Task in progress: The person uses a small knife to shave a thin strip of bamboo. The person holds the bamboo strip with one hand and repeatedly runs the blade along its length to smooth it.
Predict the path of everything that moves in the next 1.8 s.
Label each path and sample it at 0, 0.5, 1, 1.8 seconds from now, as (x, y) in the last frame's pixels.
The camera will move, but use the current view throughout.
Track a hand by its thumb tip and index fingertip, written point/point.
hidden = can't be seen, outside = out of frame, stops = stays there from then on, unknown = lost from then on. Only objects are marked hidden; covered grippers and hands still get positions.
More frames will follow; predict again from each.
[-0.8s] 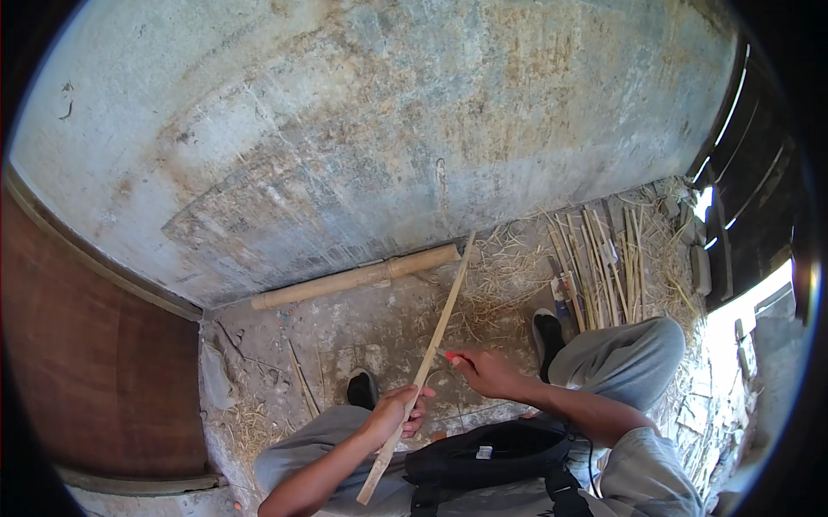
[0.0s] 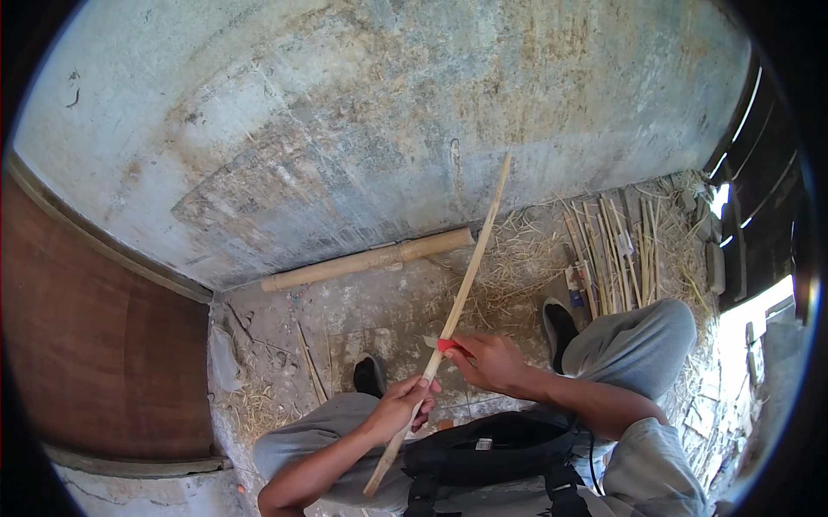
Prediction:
long thin bamboo strip: (452, 323) (460, 291) (463, 295) (457, 300)
small red-handled knife: (445, 345) (450, 327) (449, 341) (444, 342)
right hand: (452, 356)/(456, 345) (458, 339)/(461, 326) (458, 352)/(460, 340) (453, 352)/(454, 337)

